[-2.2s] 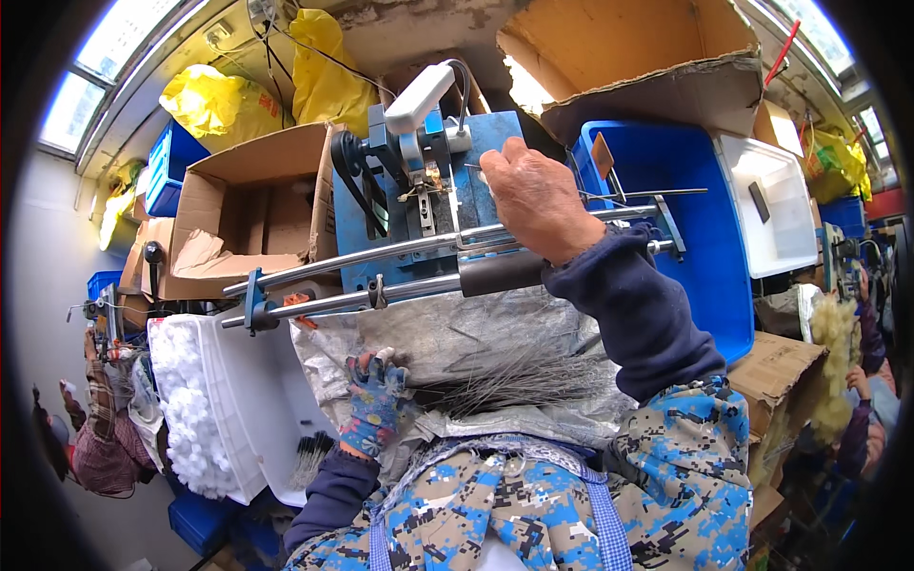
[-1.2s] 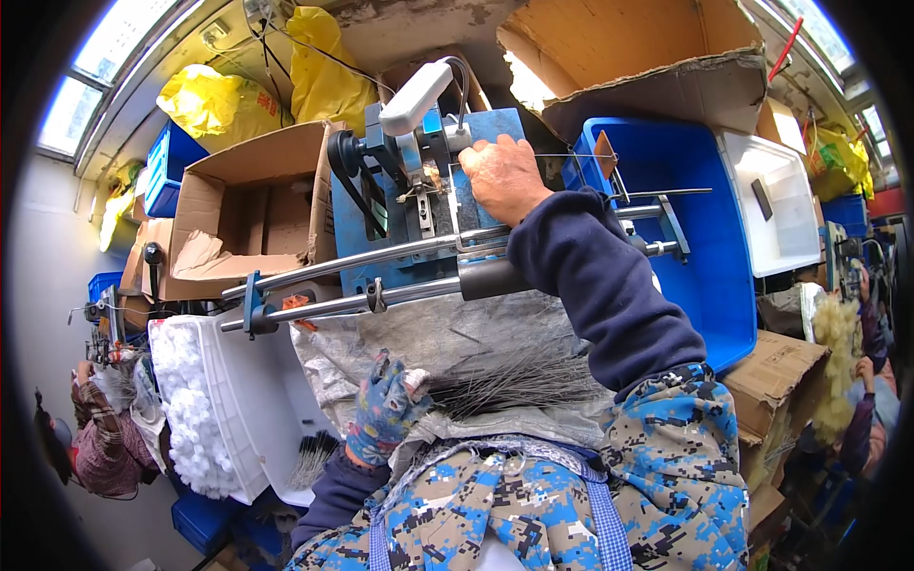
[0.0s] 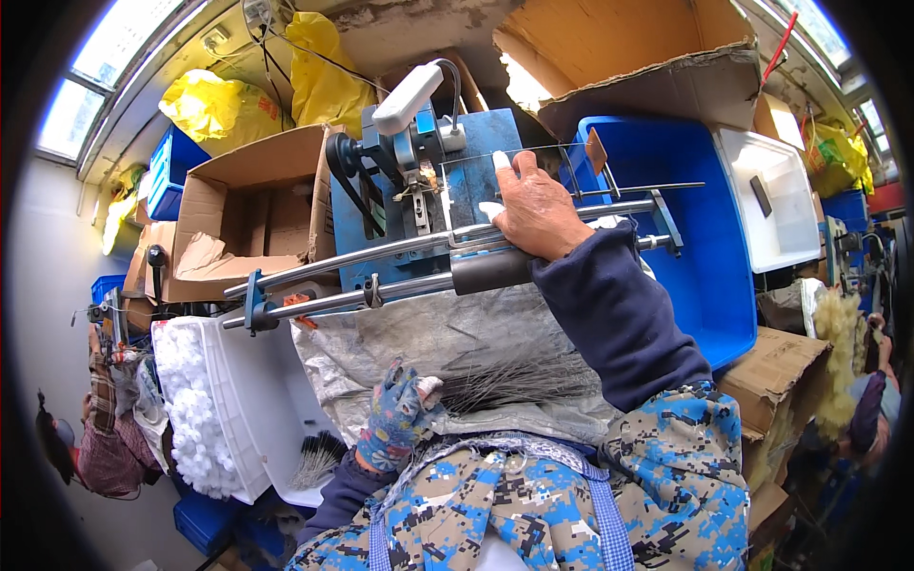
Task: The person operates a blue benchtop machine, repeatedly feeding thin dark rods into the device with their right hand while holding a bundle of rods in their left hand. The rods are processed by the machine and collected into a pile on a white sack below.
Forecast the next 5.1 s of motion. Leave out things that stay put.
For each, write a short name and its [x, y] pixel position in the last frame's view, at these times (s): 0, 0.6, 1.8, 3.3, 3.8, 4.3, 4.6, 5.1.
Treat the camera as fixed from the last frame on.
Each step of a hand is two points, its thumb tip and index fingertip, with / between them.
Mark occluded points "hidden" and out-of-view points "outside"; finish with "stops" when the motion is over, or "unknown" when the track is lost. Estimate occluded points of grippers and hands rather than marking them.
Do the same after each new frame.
sliding carriage with black grip: [500, 268] [447, 281] [497, 274] [497, 274] [497, 274] [497, 274] [497, 274] [504, 268]
thin wire brush rod: [531, 148] [485, 157] hidden hidden hidden hidden hidden hidden
left hand: [437, 405]/[439, 382] [429, 406]/[432, 385] [450, 393]/[439, 361] [425, 399]/[425, 369] [436, 402]/[436, 372] [438, 400]/[440, 375] [435, 398]/[439, 379] [453, 408]/[459, 387]
right hand: [493, 211]/[505, 166] [441, 223]/[454, 173] [424, 401]/[409, 382] [475, 169]/[471, 166] [474, 170]/[470, 165] [470, 167]/[466, 167] [487, 171]/[488, 161] [496, 204]/[509, 161]

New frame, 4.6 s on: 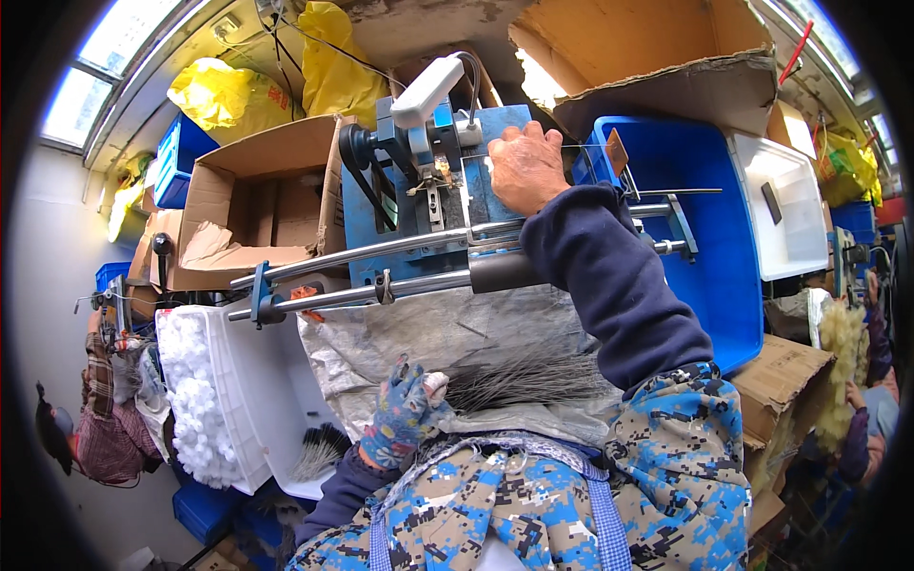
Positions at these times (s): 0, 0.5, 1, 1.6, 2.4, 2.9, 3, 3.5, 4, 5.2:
sliding carriage with black grip: [511, 270] [515, 266] [477, 275] [465, 277] [511, 279] stops
thin wire brush rod: [563, 146] [544, 146] [516, 149] [502, 151] hidden hidden hidden hidden hidden hidden
thin wire brush rod: hidden hidden hidden hidden hidden [494, 250] [501, 243] [570, 147] [555, 147] [537, 147]
small bunch of wire brush rods: hidden hidden hidden hidden hidden hidden hidden hidden [415, 367] [391, 367]
left hand: [441, 396]/[445, 377] [459, 406]/[466, 386] [459, 408]/[465, 387] [436, 403]/[437, 382] [320, 380]/[322, 363] [388, 408]/[382, 382] [399, 413]/[393, 383] [379, 397]/[379, 380] [408, 395]/[404, 376] [405, 393]/[405, 378]
right hand: [499, 167]/[500, 157] [508, 201]/[522, 157] [467, 208]/[485, 161] [455, 213]/[473, 162] [555, 316]/[533, 301] [532, 274]/[513, 254] [535, 270]/[521, 245] [491, 163]/[491, 158] [484, 165]/[483, 160] [504, 196]/[515, 154]

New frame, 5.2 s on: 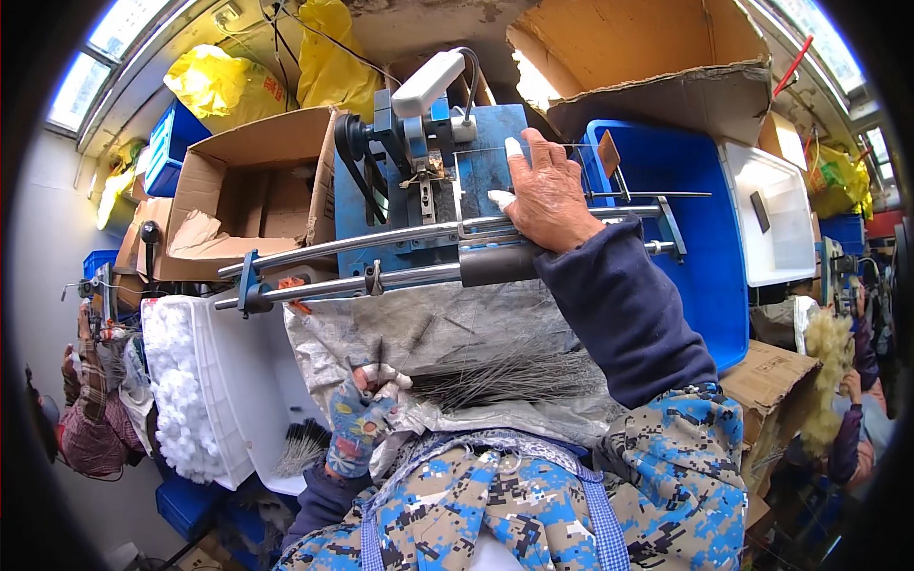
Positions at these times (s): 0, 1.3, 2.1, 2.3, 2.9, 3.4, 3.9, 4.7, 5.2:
thin wire brush rod: [534, 146] [534, 153] [569, 148] [554, 149] [551, 150] [549, 145] [529, 146] [519, 146] hidden
small bunch of wire brush rods: [380, 358] [375, 346] [411, 340] [394, 340] [411, 339] [419, 340] [443, 348] [433, 346] hidden
left hand: [393, 385]/[394, 370] [386, 376]/[387, 358] [417, 371]/[425, 363] [398, 369]/[410, 362] [411, 369]/[423, 361] [419, 372]/[431, 363] [434, 373]/[447, 364] [427, 370]/[441, 361] [450, 383]/[466, 374]
right hand: [499, 193]/[512, 151] [557, 170]/[553, 170] [489, 155]/[484, 149] [484, 159]/[478, 152] [481, 159]/[475, 155] [478, 159]/[474, 151] [476, 200]/[497, 158] [536, 155]/[536, 147] [462, 352]/[447, 341]

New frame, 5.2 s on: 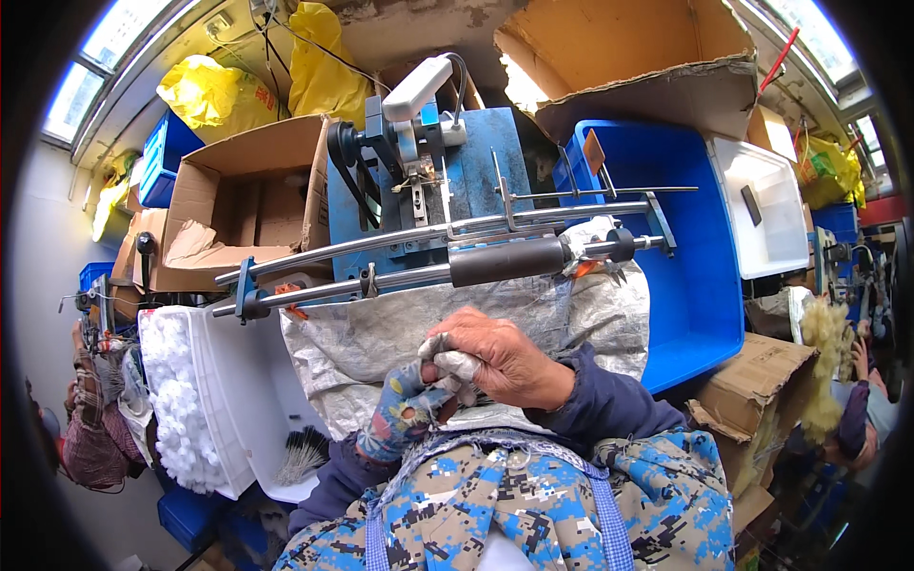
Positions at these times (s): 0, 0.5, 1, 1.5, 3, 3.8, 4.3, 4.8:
sliding carriage with black grip: [506, 260] [506, 260] [506, 260] [506, 260] [457, 269] [508, 259] stops
pile of thin dark rods: [500, 382] [500, 382] [500, 382] [500, 382] [500, 382] [500, 382] [500, 382] [475, 372]
white woven sack: [428, 321] [428, 321] [428, 321] [428, 321] [428, 321] [428, 321] [434, 451] [445, 513]
thin wire brush rod: hidden [548, 148] [540, 152] [541, 152] [494, 151] hidden hidden hidden
left hand: [445, 384]/[461, 374] [391, 367]/[392, 355] [394, 367]/[395, 353] [396, 363]/[395, 352] [401, 370]/[398, 355] [425, 435]/[416, 398] [406, 493]/[406, 472] [405, 537]/[400, 518]
right hand: [456, 352]/[441, 341] [477, 168]/[469, 162] [472, 166]/[468, 160] [476, 163]/[468, 156] [446, 210]/[464, 163] [526, 307]/[511, 300] [526, 328]/[519, 312] [518, 362]/[522, 315]

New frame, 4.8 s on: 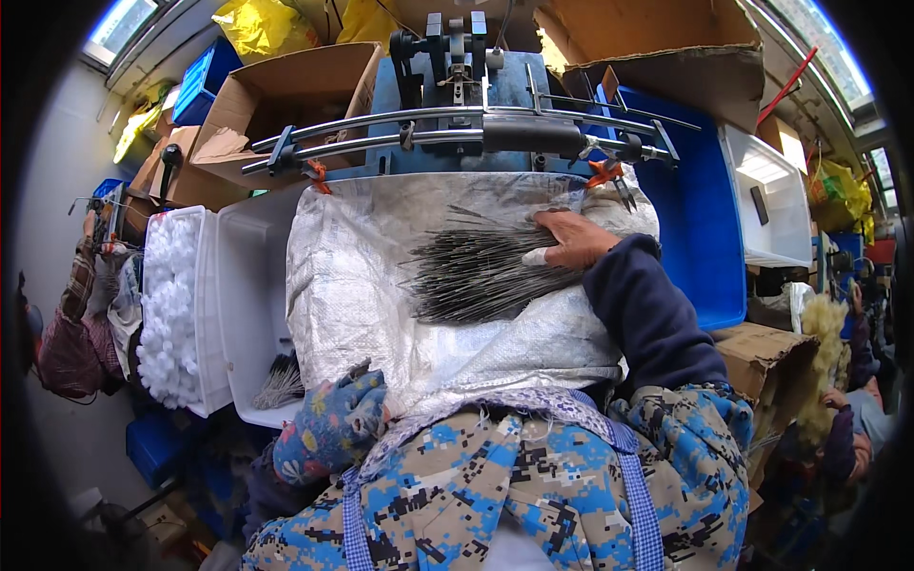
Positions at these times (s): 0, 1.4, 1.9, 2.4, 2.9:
pile of thin dark rods: [486, 271] [482, 263] [503, 260] [516, 258] [520, 265]
white woven sack: [450, 321] [461, 323] [471, 314] [501, 311] [501, 311]
left hand: [384, 425]/[383, 397] [397, 423]/[405, 383] [388, 375]/[428, 332] [507, 254]/[526, 194] [506, 298]/[506, 236]
right hand: [530, 260]/[537, 224] [524, 206]/[535, 195] [530, 327]/[530, 325] [531, 270]/[515, 275] [522, 257]/[510, 253]

